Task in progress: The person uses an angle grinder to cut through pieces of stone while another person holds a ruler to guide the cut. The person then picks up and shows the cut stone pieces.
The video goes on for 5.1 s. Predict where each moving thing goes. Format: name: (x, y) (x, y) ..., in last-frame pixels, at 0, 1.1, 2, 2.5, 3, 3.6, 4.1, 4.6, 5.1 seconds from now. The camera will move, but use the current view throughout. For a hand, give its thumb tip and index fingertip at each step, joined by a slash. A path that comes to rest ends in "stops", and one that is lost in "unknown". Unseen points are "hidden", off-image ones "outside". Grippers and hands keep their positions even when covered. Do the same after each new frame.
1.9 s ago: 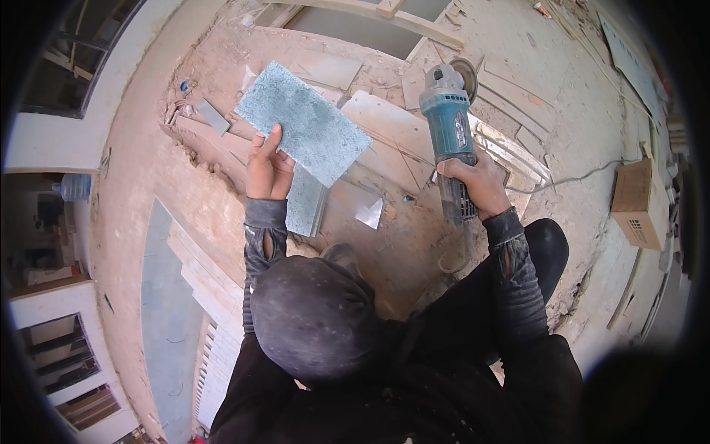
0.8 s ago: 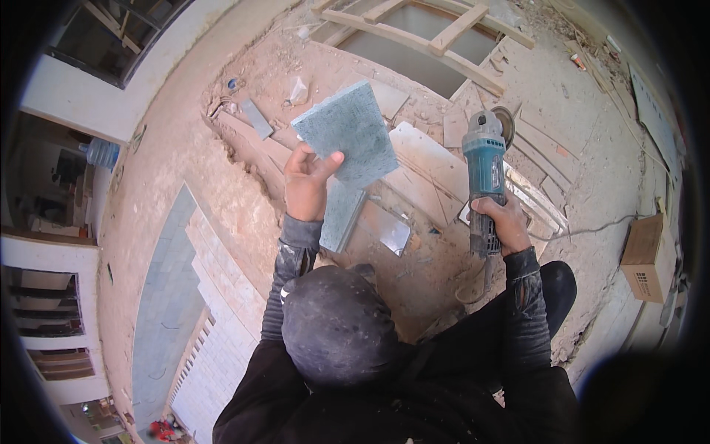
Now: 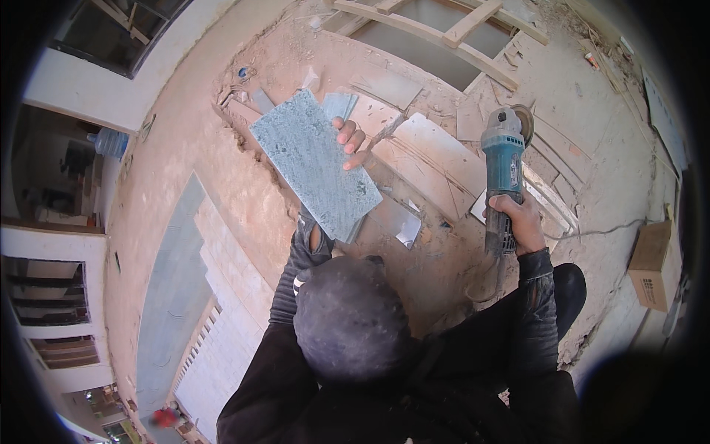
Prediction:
teal angle grinder: (504, 171) (498, 172) (503, 175) (501, 175) (499, 174) (509, 193) (502, 209) (445, 203) (406, 208)
blue-green stone tile: (316, 164) (314, 163) (324, 156) (324, 162) (362, 224) (415, 191) (423, 171) (421, 167) (426, 173)
left hand: (299, 135)/(335, 120) (307, 134)/(341, 119) (315, 129)/(363, 116) (316, 130)/(362, 127) (347, 193)/(387, 198) (405, 189)/(406, 185) (417, 178)/(408, 171) (413, 205)/(412, 199) (408, 213)/(410, 208)
right hand: (495, 199)/(496, 191) (492, 199)/(493, 192) (497, 200)/(498, 194) (495, 200)/(497, 195) (493, 201)/(495, 195) (498, 216)/(499, 211) (490, 233)/(496, 223) (435, 227)/(448, 218) (396, 231)/(419, 215)

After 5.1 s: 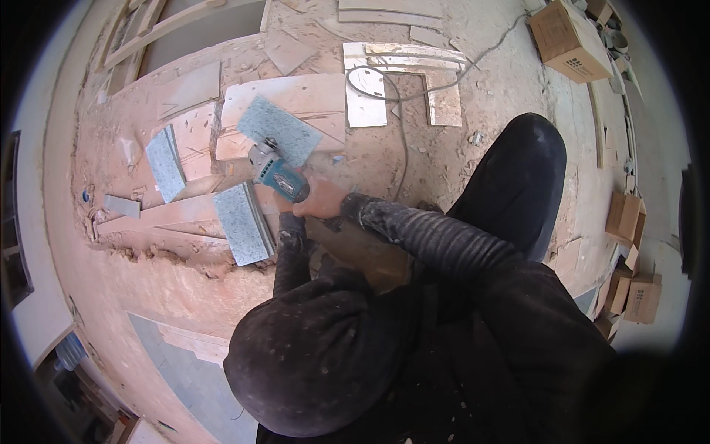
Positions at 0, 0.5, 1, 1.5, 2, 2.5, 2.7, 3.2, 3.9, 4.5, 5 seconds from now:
teal angle grinder: (285, 180) (282, 183) (267, 159) (300, 175) (276, 150) (299, 162) (281, 150) (308, 158) (258, 160) (295, 169) (329, 174)
blue-green stone tile: (280, 130) (271, 135) (277, 130) (269, 130) (274, 124) (270, 126) (275, 126) (268, 128) (253, 126) (257, 129) (245, 140)
left hand: (295, 178)/(294, 171) (290, 179)/(291, 174) (293, 178)/(295, 174) (295, 178)/(298, 172) (297, 177)/(300, 173) (297, 177)/(299, 172) (295, 177)/(298, 174) (296, 172)/(299, 169) (270, 180)/(272, 174) (272, 177)/(274, 172) (263, 172)/(264, 168)
right hand: (294, 210)/(303, 174) (294, 208)/(302, 179) (279, 185)/(289, 159) (313, 201)/(319, 173) (287, 176)/(295, 150) (308, 191)/(317, 164) (289, 178)/(303, 151) (322, 183)/(327, 155) (274, 186)/(280, 160) (314, 192)/(308, 163) (347, 203)/(342, 169)

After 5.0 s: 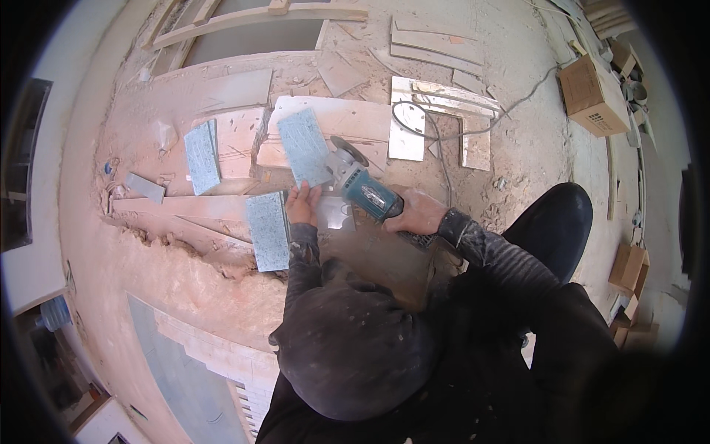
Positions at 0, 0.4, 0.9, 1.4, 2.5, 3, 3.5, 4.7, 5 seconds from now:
teal angle grinder: (374, 196) (390, 187) (388, 193) (383, 187) (383, 172) (384, 166) (382, 169) (387, 162) (386, 162)
blue-green stone tile: (305, 148) (205, 156) (198, 157) (189, 158) (189, 158) hidden hidden hidden hidden
blue-green speckled stone tile: (267, 232) (267, 232) (267, 232) (272, 225) (243, 192) (235, 182) (234, 190) (223, 176) (213, 178)
left hand: (303, 183)/(304, 180) (214, 183)/(216, 181) (204, 183)/(207, 186) (290, 225)/(252, 222) (208, 222)/(249, 169) (202, 209)/(240, 153) (206, 224)/(244, 159) (218, 195)/(206, 189) (214, 199)/(201, 193)
right hand: (388, 227)/(386, 195) (401, 225)/(396, 193) (397, 229)/(394, 199) (391, 221)/(389, 194) (389, 208)/(386, 186) (392, 204)/(392, 188) (389, 202)/(389, 188) (394, 196)/(391, 182) (394, 197)/(391, 184)

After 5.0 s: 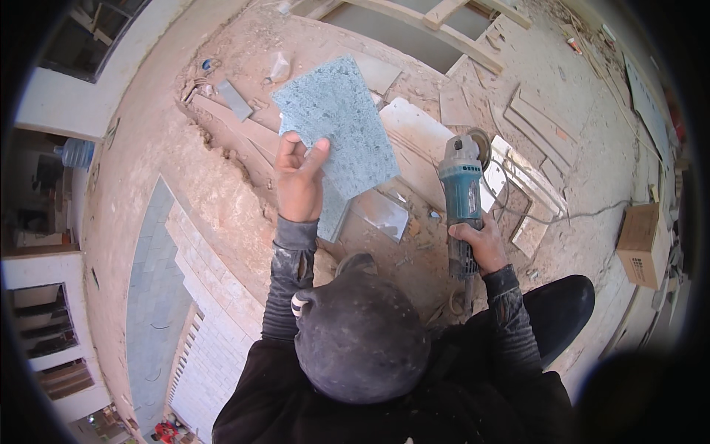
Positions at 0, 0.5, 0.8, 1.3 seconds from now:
left hand: (320, 144)/(311, 132) (306, 139)/(306, 127) (304, 140)/(303, 128) (336, 143)/(328, 133)

